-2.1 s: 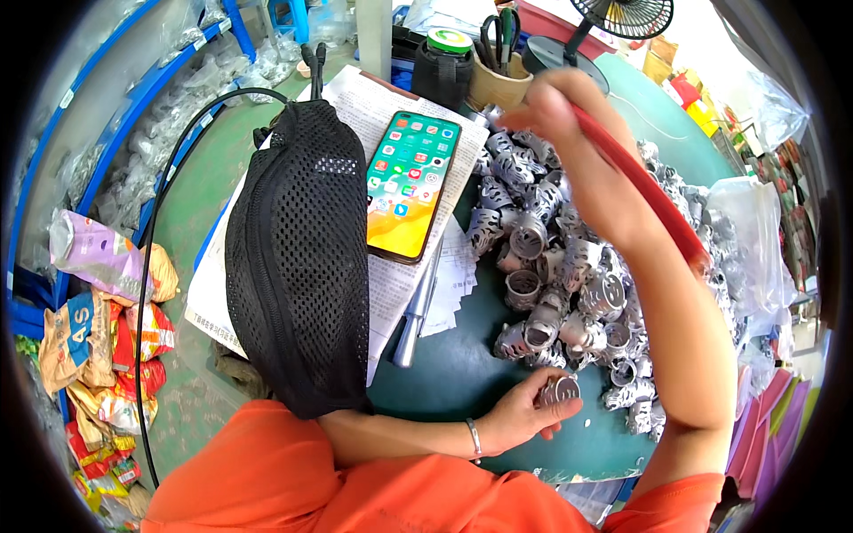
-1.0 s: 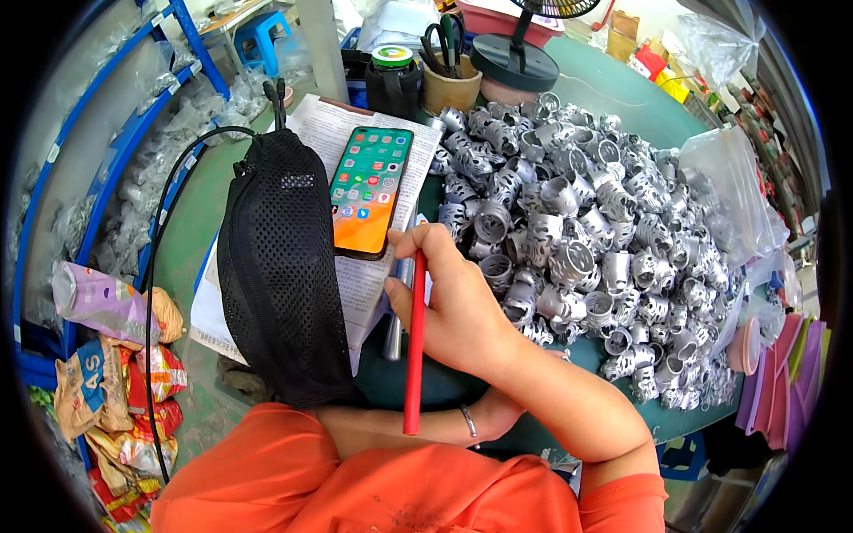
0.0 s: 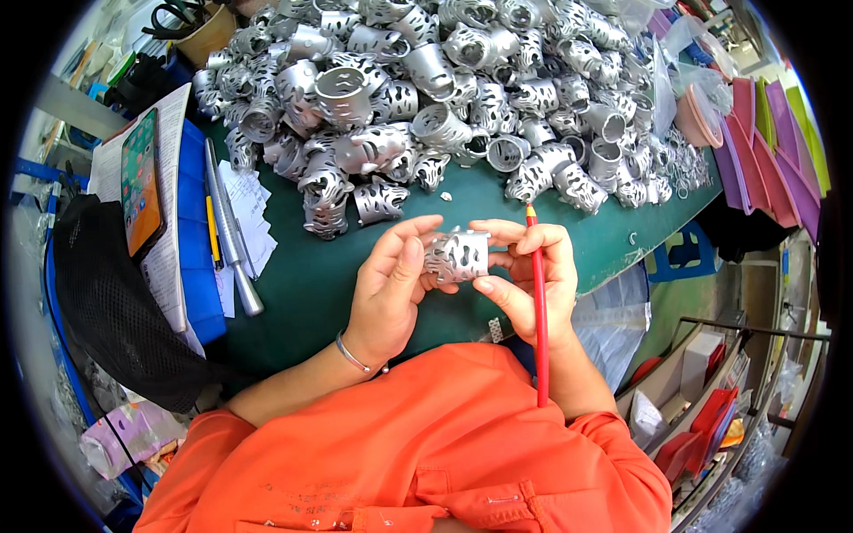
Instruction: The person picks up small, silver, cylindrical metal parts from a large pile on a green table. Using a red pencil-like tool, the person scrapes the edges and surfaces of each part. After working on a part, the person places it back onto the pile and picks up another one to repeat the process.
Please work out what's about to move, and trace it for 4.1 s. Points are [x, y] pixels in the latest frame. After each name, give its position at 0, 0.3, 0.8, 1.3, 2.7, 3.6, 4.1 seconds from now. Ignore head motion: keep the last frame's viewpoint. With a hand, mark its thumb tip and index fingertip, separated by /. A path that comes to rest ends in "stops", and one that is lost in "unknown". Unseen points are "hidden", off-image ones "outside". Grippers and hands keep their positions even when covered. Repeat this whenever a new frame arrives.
red pencil-like tool: [540, 306] [550, 309] [547, 314] [545, 310] [555, 338] [548, 361] [567, 353]
silver perforated metal cylinder: [456, 256] [464, 263] [471, 270] [476, 279] [484, 298] [483, 320] [537, 302]
left hand: [407, 237]/[440, 221] [464, 290]/[454, 239] [469, 299]/[456, 237] [471, 312]/[462, 257] [451, 296]/[470, 264] [450, 313]/[478, 266] [483, 342]/[493, 271]
right hand: [478, 283]/[519, 244] [493, 284]/[526, 247] [492, 301]/[530, 260] [486, 303]/[519, 261] [486, 327]/[542, 296] [473, 343]/[533, 336] [518, 321]/[560, 297]

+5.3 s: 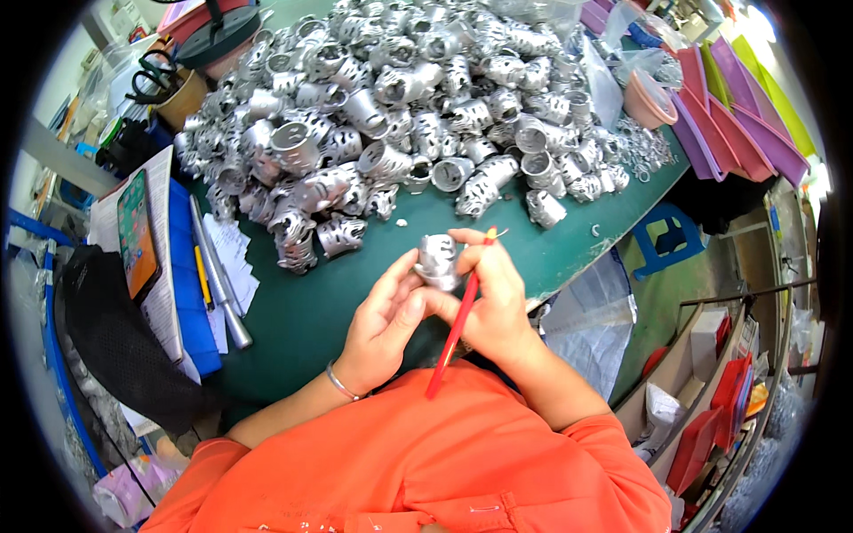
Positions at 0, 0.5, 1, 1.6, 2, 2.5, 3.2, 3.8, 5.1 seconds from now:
red pencil-like tool: [461, 314] [508, 329] [522, 318] [517, 329] [522, 324] [513, 326] [495, 333] [493, 335] [523, 305]
silver perforated metal cylinder: [439, 261] [424, 281] [432, 292] [439, 292] [440, 290] [439, 285] [441, 300] [434, 287] [425, 282]
left hand: [418, 294]/[417, 252] [426, 296]/[418, 255] [447, 329]/[431, 261] [445, 322]/[433, 271] [443, 319]/[430, 270] [438, 309]/[427, 263] [405, 291]/[450, 297] [410, 293]/[407, 256] [420, 310]/[401, 260]
right hand: [434, 287]/[468, 269] [458, 282]/[478, 279] [468, 281]/[489, 267] [463, 319]/[496, 278] [479, 293]/[491, 274] [462, 313]/[499, 277] [434, 343]/[489, 285] [442, 323]/[487, 298] [469, 299]/[495, 275]

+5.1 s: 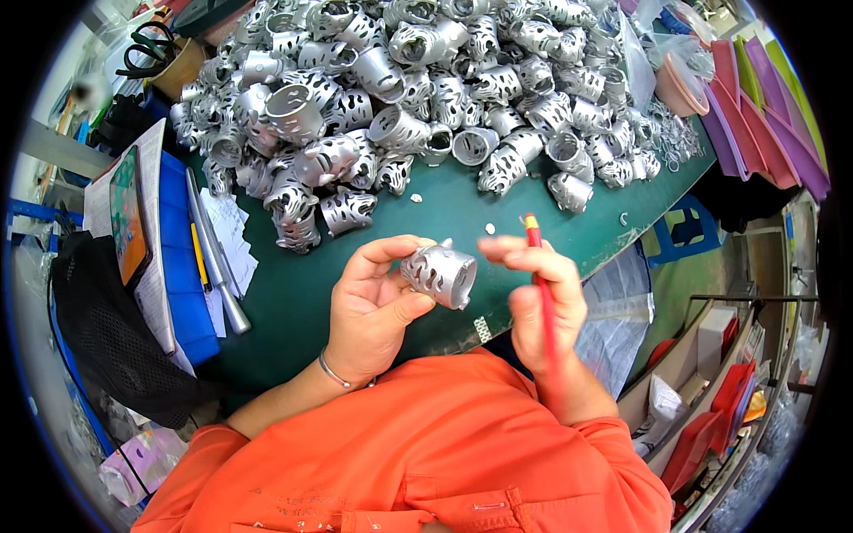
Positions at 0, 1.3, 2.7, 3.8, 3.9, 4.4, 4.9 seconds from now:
red pencil-like tool: [546, 304] [511, 327] [569, 220] [532, 326] [545, 319] [544, 324] [569, 331]
silver perforated metal cylinder: [439, 273] [461, 289] hidden hidden hidden hidden hidden
silver perforated metal cylinder: [569, 192] [569, 192] [578, 193] [452, 283] [450, 283] [454, 293] [446, 284]
left hand: [430, 303]/[411, 245] [440, 301]/[446, 257] outside [453, 309]/[446, 259] [454, 312]/[446, 258] [455, 314]/[448, 268] [446, 294]/[442, 264]
right hand: [487, 294]/[518, 267] [459, 312]/[506, 287] [575, 190]/[593, 209] [490, 297]/[519, 267] [512, 273]/[516, 255] [497, 282]/[509, 265] [518, 290]/[538, 285]

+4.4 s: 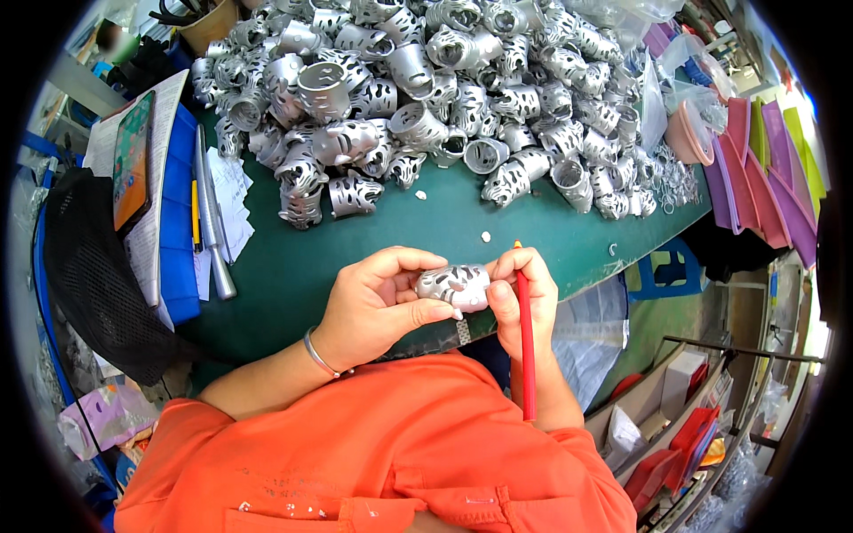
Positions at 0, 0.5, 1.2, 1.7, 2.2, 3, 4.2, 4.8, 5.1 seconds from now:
red pencil-like tool: [526, 333] [551, 342] [538, 346] [528, 317] [516, 325] [517, 328] [713, 5] [519, 220] [505, 283]
silver perforated metal cylinder: [453, 288] [446, 280] [445, 277] [447, 268] [455, 273] [441, 280] outside hidden hidden
silver perforated metal cylinder: [505, 184] [505, 184] [505, 184] [505, 184] [505, 184] [505, 184] [505, 184] [497, 189] [462, 238]
left hand: [444, 311]/[444, 266] [438, 290]/[438, 261] [437, 298]/[435, 261] [439, 301]/[428, 242] [414, 258]/[441, 251] [411, 266]/[428, 248] [397, 247]/[415, 238] [408, 252]/[424, 242] [429, 269]/[427, 229]
right hand: [489, 286]/[501, 273] [509, 296]/[529, 294] [478, 291]/[500, 299] [476, 282]/[508, 257] [443, 314]/[511, 272] [449, 322]/[508, 276] outside [515, 196]/[514, 185] [470, 265]/[506, 245]

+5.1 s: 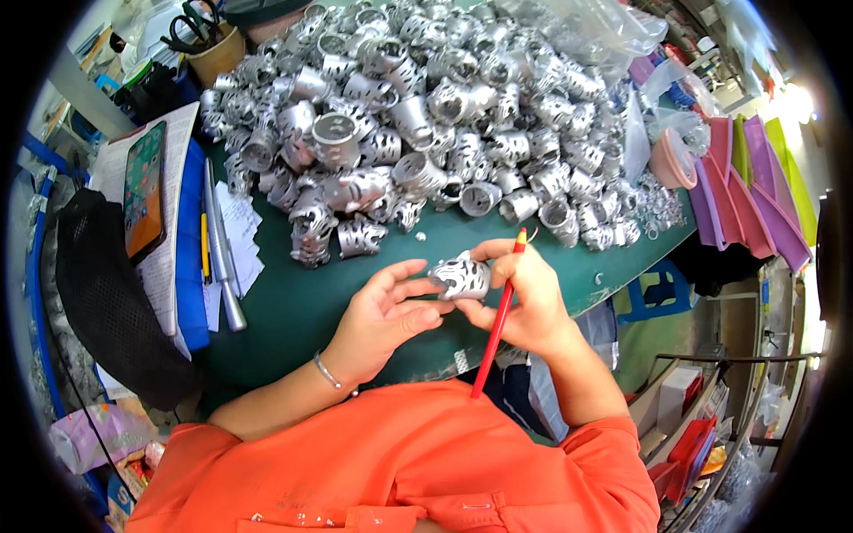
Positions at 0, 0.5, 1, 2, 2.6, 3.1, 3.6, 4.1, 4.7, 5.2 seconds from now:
red pencil-like tool: [500, 317] [506, 349] [510, 349] [507, 347] [502, 351] [484, 351] [490, 357] [491, 350] [536, 327] [559, 366]
silver perforated metal cylinder: [460, 277] [446, 298] [446, 301] [445, 302] [452, 302] [452, 309] [443, 315] [456, 312] [446, 308] [437, 297]
left hand: [431, 306]/[428, 269] [437, 319]/[436, 278] [438, 319]/[436, 281] [442, 334]/[437, 282] [434, 317]/[435, 272] [421, 311]/[452, 299] [417, 326]/[422, 285] [441, 329]/[439, 276] [440, 334]/[436, 288] [431, 321]/[424, 281]
right hand: [467, 301]/[500, 283] [474, 301]/[487, 292] [469, 303]/[488, 295] [463, 325]/[496, 295] [450, 335]/[502, 301] [420, 347]/[488, 300] [439, 356]/[499, 313] [462, 311]/[492, 303] [497, 280]/[475, 291] [522, 323]/[517, 322]

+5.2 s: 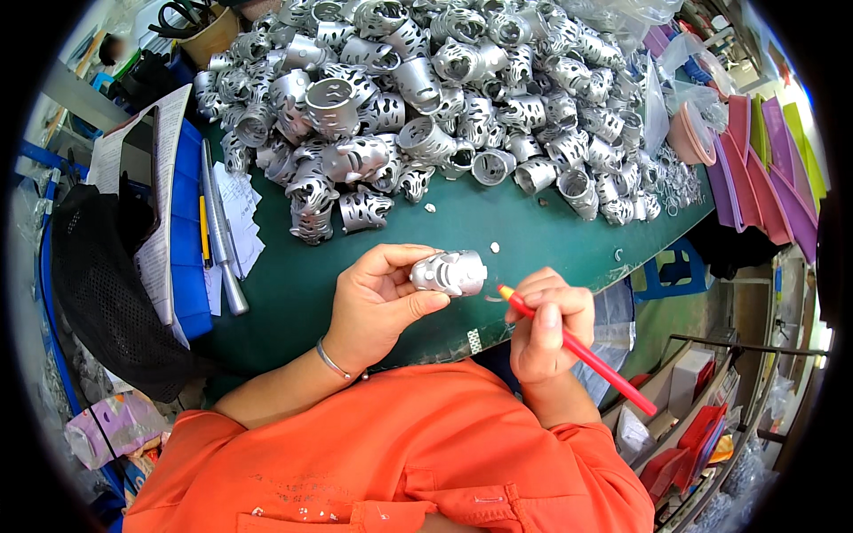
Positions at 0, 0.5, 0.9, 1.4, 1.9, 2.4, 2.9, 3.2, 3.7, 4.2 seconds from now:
red pencil-like tool: [580, 350] [556, 350] [586, 328] [537, 312] outside [536, 121] [457, 286] [512, 315] [529, 321] [553, 347]
silver perforated metal cylinder: [448, 273] [449, 270] [450, 270] [469, 251] outside hidden hidden hidden hidden hidden
silver perforated metal cylinder: [456, 63] [456, 63] [456, 63] [456, 63] [456, 63] [456, 63] [421, 244] [444, 261] [447, 268] [439, 260]
left hand: [442, 299]/[434, 256] [443, 298]/[434, 257] [444, 301]/[432, 258] [432, 288]/[408, 237] [420, 267]/[418, 257] [415, 262]/[415, 255] [426, 266]/[422, 225] [419, 261]/[452, 239] [435, 274]/[435, 249] [434, 276]/[421, 250]
right hand: [540, 302]/[535, 301] [490, 289]/[498, 295] [545, 268]/[529, 262] [478, 284]/[523, 257] outside [486, 82]/[495, 52] [434, 277]/[453, 248] [458, 299]/[497, 258] [500, 276]/[512, 233] [498, 296]/[508, 302]

